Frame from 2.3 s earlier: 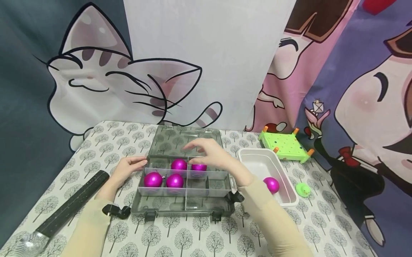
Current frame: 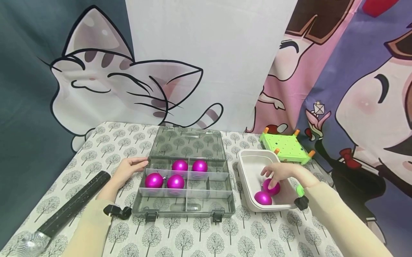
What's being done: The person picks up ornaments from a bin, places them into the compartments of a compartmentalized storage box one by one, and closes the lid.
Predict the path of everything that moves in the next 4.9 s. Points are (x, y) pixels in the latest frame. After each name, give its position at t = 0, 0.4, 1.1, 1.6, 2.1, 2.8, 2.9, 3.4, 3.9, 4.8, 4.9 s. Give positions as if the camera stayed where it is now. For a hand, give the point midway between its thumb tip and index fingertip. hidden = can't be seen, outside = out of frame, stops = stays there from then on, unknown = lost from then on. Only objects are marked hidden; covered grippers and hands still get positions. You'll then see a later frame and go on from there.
magenta ball ornament: (272, 187) (271, 187) (271, 188) (269, 180) (262, 167) (231, 161) (225, 162) (210, 166) (204, 172) (201, 179) (201, 179)
right hand: (267, 183) (268, 186) (269, 190) (267, 182) (259, 169) (227, 163) (222, 164) (205, 167) (199, 174) (196, 183) (196, 183)

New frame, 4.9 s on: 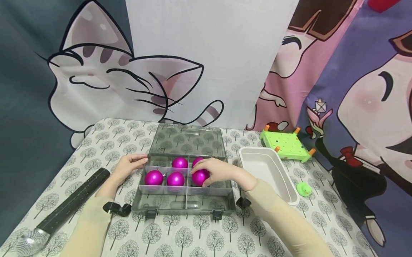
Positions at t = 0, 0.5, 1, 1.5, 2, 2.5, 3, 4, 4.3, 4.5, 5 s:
right hand: (196, 181) (195, 181) (206, 159) (229, 153) (246, 160) (254, 171) (255, 181) (257, 199) stops

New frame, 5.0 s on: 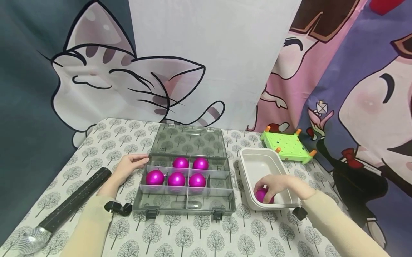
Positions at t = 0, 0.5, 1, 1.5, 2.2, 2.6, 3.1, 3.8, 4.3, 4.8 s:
magenta ball ornament: (264, 196) (263, 176) (246, 151) (227, 160) (221, 176) (220, 178) (219, 179) (218, 182) stops
right hand: (261, 201) (260, 180) (242, 154) (223, 162) (217, 180) (216, 183) (217, 184) (217, 182) (217, 181) (219, 169)

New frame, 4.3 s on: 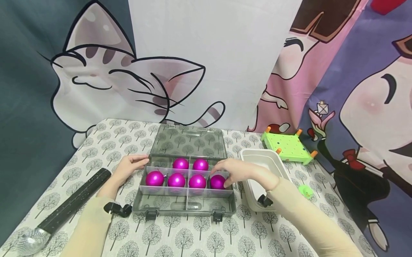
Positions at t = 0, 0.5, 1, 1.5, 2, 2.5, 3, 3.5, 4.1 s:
right hand: (217, 182) (219, 170) (228, 142) (230, 128) (228, 133) (221, 141) (223, 145) stops

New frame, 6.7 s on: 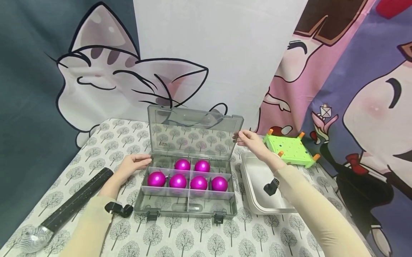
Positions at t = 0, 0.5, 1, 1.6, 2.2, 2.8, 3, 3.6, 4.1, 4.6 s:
translucent gray storage box with hinged lid: (191, 166) (191, 168) (190, 174) (190, 182) stops
left hand: (148, 159) (144, 140) (142, 143) (141, 157) (142, 168) (141, 172) (141, 173) (142, 175) (141, 176) (153, 182)
right hand: (236, 135) (241, 142) (238, 148) (237, 162) (235, 172) (233, 180) (232, 181) (232, 182) (231, 184) (205, 176)

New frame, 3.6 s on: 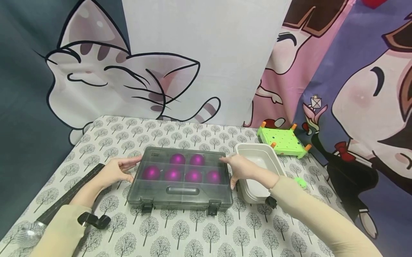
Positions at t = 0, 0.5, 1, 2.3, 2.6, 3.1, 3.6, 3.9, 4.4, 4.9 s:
left hand: (136, 170) (136, 171) (147, 176) (142, 204) stops
right hand: (226, 174) (224, 176) (198, 169) unknown

